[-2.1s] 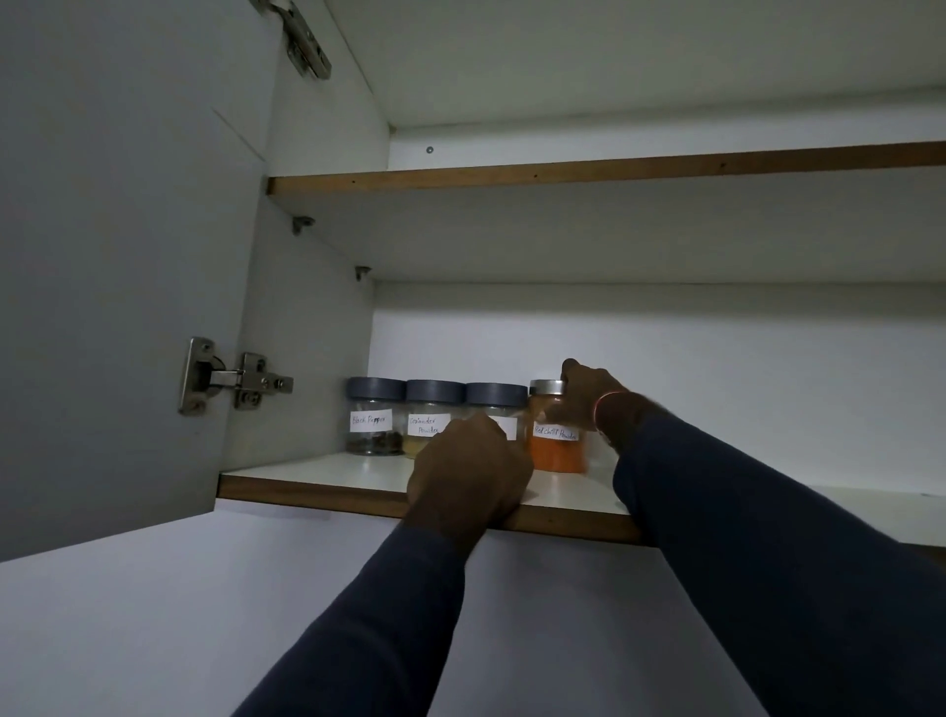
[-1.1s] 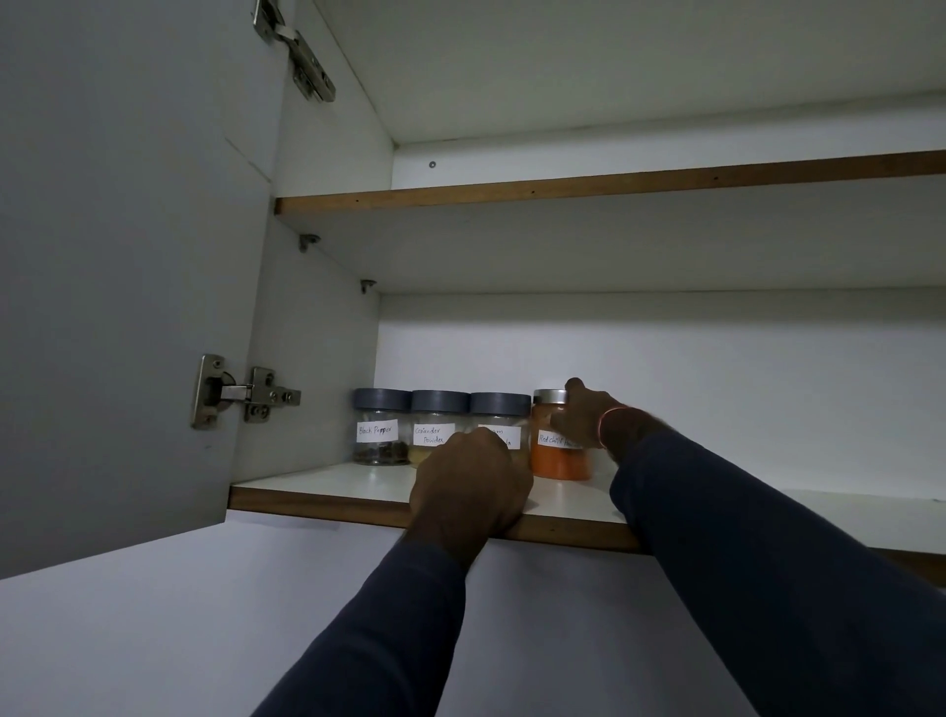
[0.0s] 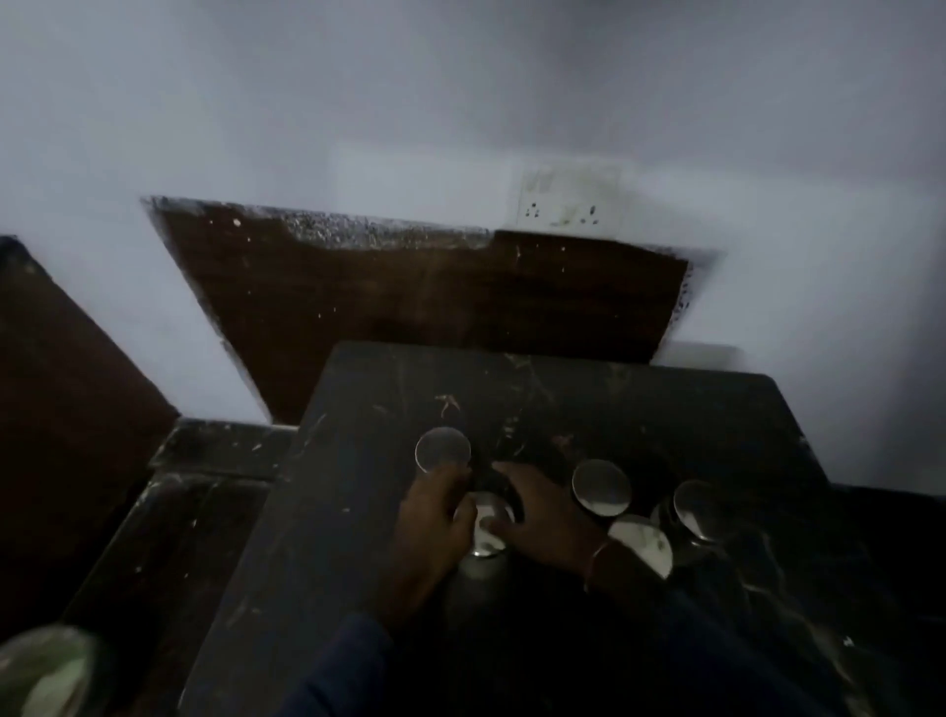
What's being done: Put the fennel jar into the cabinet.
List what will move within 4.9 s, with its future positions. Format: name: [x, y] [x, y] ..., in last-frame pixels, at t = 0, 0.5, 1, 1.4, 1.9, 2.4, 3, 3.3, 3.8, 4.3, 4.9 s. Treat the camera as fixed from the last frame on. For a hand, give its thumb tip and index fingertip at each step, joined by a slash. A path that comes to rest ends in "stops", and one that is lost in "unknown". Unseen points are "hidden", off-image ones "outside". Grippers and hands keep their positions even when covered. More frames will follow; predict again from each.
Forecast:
fennel jar with green seeds: [485, 532] [482, 544] [500, 551] [508, 550] [509, 546] [535, 489] [520, 434] [558, 234] outside outside outside
left hand: [469, 498]/[473, 479] [459, 518]/[468, 513] [495, 575]/[481, 549] [514, 594]/[492, 526] [525, 587]/[505, 518] [537, 534]/[522, 489] [541, 484]/[492, 410] [555, 294]/[512, 186] outside outside outside
right hand: [482, 521]/[493, 462] [488, 524]/[504, 492] [510, 532]/[518, 509] [502, 583]/[508, 522] [495, 570]/[500, 509] [565, 448]/[556, 429] [539, 395]/[536, 391] [583, 156]/[582, 139] outside outside outside

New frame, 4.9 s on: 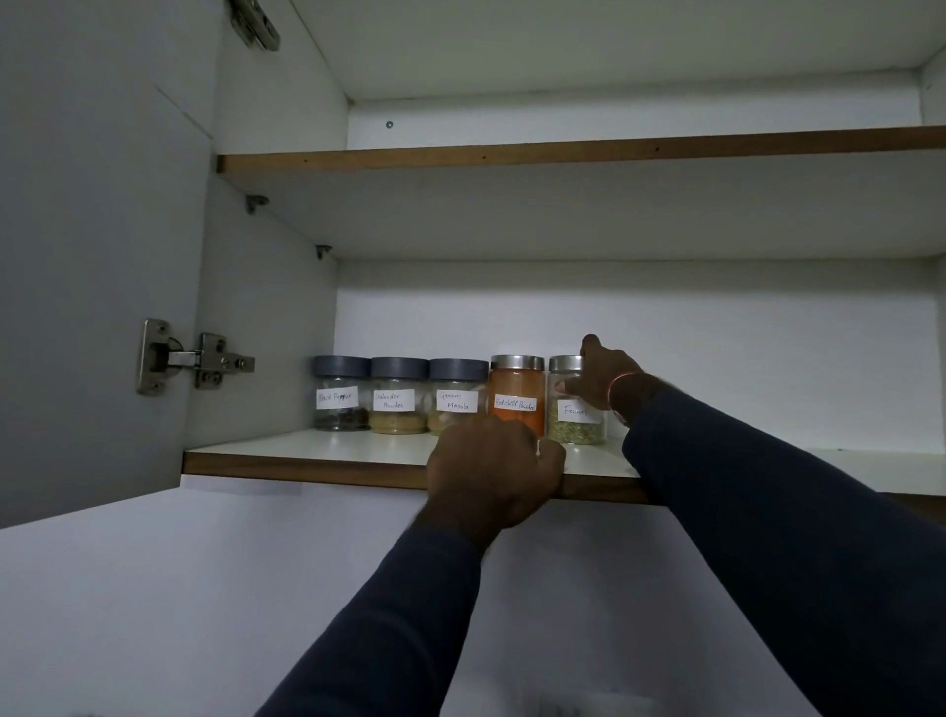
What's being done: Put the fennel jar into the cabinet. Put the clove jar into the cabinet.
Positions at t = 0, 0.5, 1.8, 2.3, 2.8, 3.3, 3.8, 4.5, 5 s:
left hand: [551, 433]/[516, 467] [546, 430]/[516, 469] [546, 433]/[517, 470] [537, 427]/[512, 466] outside unknown
right hand: [558, 386]/[584, 360] [577, 388]/[582, 369] [572, 381]/[586, 370] [549, 382]/[563, 347] outside unknown

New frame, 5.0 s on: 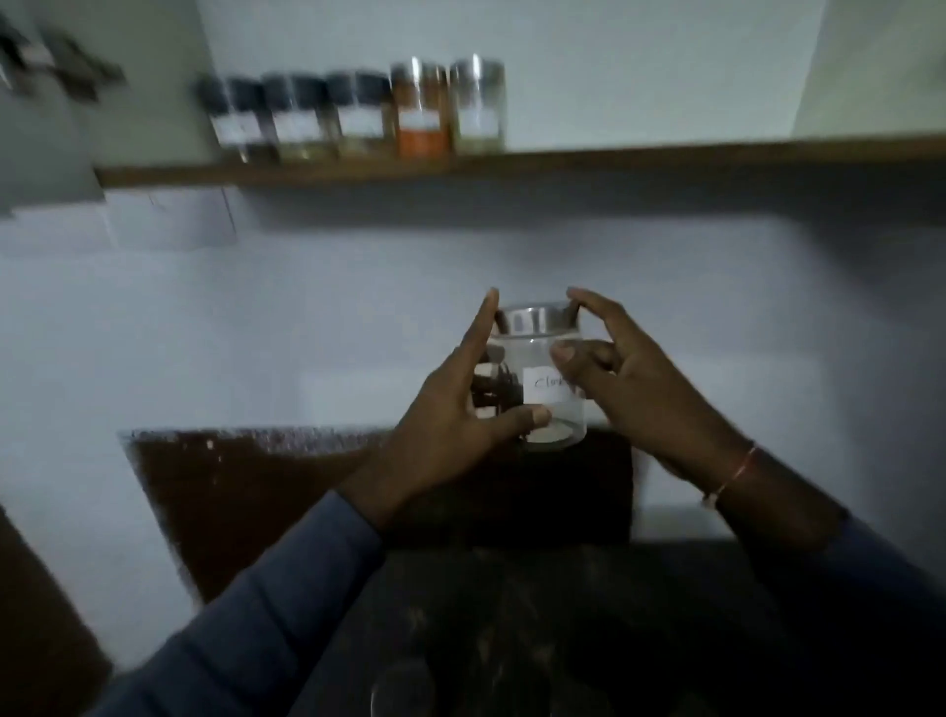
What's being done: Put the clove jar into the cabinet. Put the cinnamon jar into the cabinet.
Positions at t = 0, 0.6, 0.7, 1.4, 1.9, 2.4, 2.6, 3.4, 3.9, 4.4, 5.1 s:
clove jar with steel lid: [538, 375] [529, 56] [529, 94] [546, 121] [539, 124] stops
steel-lidded jar of brown spice: hidden hidden hidden hidden hidden hidden hidden hidden outside [698, 698] [601, 618]
left hand: [548, 409]/[496, 284] [528, 88]/outside [526, 107]/[515, 20] [521, 126]/[524, 68] [495, 125]/[517, 73] [491, 122]/[515, 76] [493, 124]/[517, 77] [670, 350]/[704, 311] outside [649, 672]/[650, 657] [588, 629]/[580, 604]
right hand: [555, 343]/[563, 286] [539, 18]/outside [537, 57]/[534, 37] [551, 92]/[553, 78] [545, 97]/[548, 78] [547, 102]/[546, 79] [547, 99]/[547, 80] [672, 327]/[631, 302] outside/[702, 689] [714, 689]/[719, 646] [616, 600]/[611, 571]

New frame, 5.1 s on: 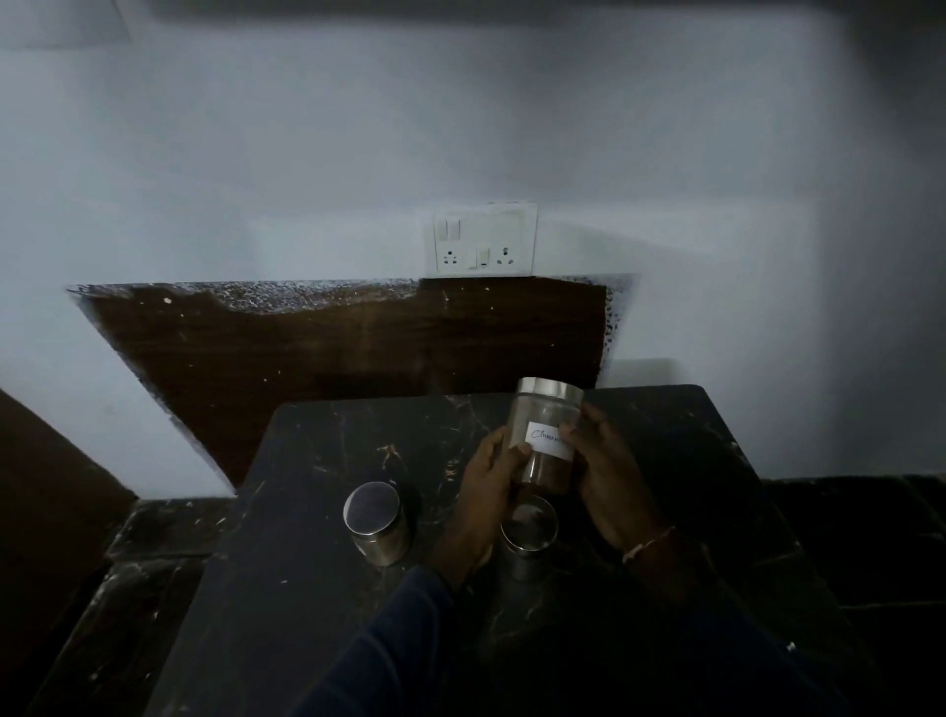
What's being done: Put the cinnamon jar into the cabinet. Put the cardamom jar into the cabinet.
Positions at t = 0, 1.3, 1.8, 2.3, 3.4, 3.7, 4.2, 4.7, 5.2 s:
steel-lidded jar of brown spice: [541, 435] outside outside stops
cinnamon jar with steel lid: [377, 522] [377, 522] [377, 522] [377, 522] [377, 522] [378, 532] [379, 549] [381, 513] [395, 500]
left hand: [532, 446]/[529, 428] outside unknown
right hand: [561, 422]/[560, 399] outside outside outside [440, 355]/[443, 325] [401, 553]/[424, 481] [358, 579]/[381, 526] [398, 473]/[398, 472] [440, 453]/[399, 471]

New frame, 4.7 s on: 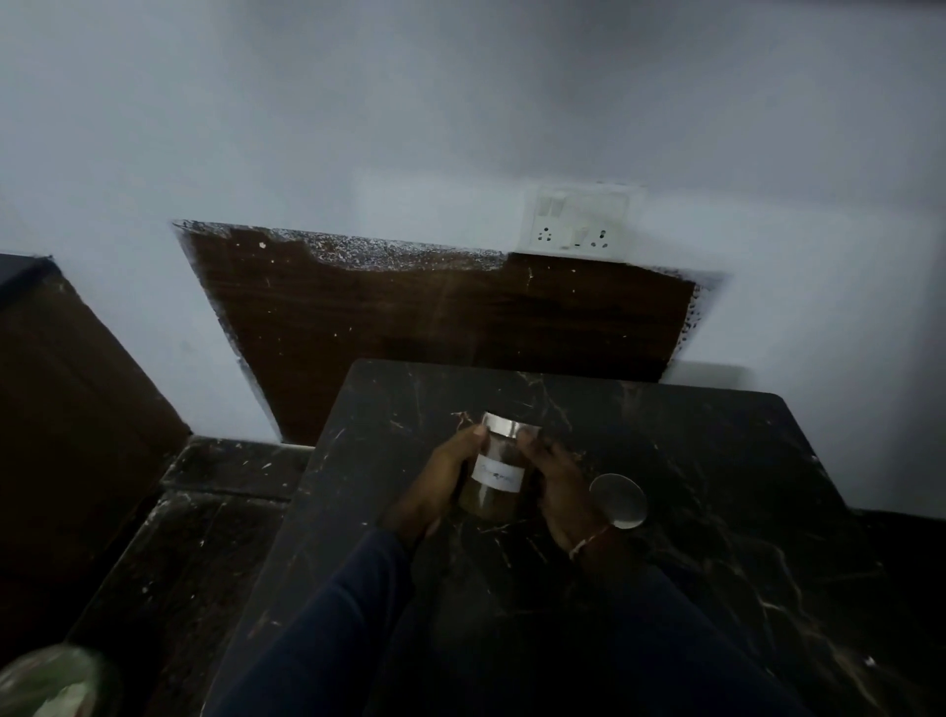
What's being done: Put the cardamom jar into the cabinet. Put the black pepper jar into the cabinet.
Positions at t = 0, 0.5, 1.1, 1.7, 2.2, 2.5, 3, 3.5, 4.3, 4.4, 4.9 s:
cinnamon jar with steel lid: [498, 467] [510, 458] [615, 348] outside outside outside outside outside outside stops
left hand: [482, 428]/[505, 436] [487, 415]/[516, 440] [574, 319]/[594, 351] outside outside outside outside outside [831, 154]/[824, 153] [742, 300]/[737, 296] [613, 513]/[618, 483]
right hand: [517, 432]/[505, 432] [551, 419]/[502, 432] [629, 328]/[615, 323] outside outside outside outside outside [849, 150]/[850, 99] [753, 299]/[759, 247] [614, 531]/[640, 484]

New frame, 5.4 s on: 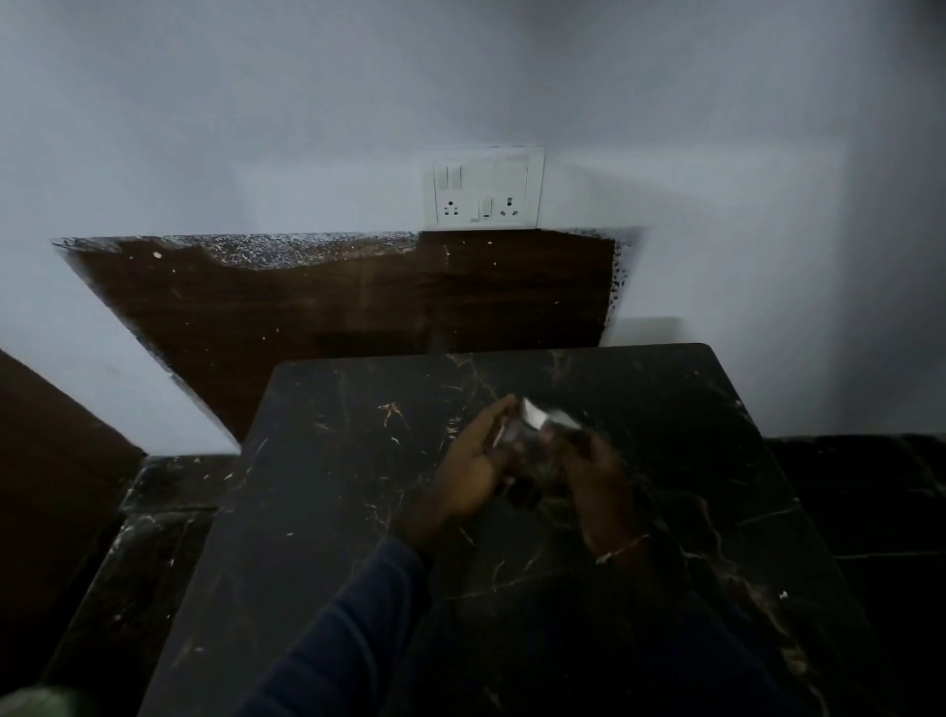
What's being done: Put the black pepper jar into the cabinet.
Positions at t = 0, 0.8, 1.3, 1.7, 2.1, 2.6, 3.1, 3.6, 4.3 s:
black pepper jar with steel lid: [535, 448] [518, 350] [482, 360] outside hidden outside outside outside outside
left hand: [521, 440]/[518, 395] [526, 406]/[498, 300] [512, 415]/[463, 292] [642, 116]/outside outside outside outside outside outside
right hand: [539, 430]/[544, 428] [588, 330]/[543, 328] [550, 323]/[527, 323] outside unknown

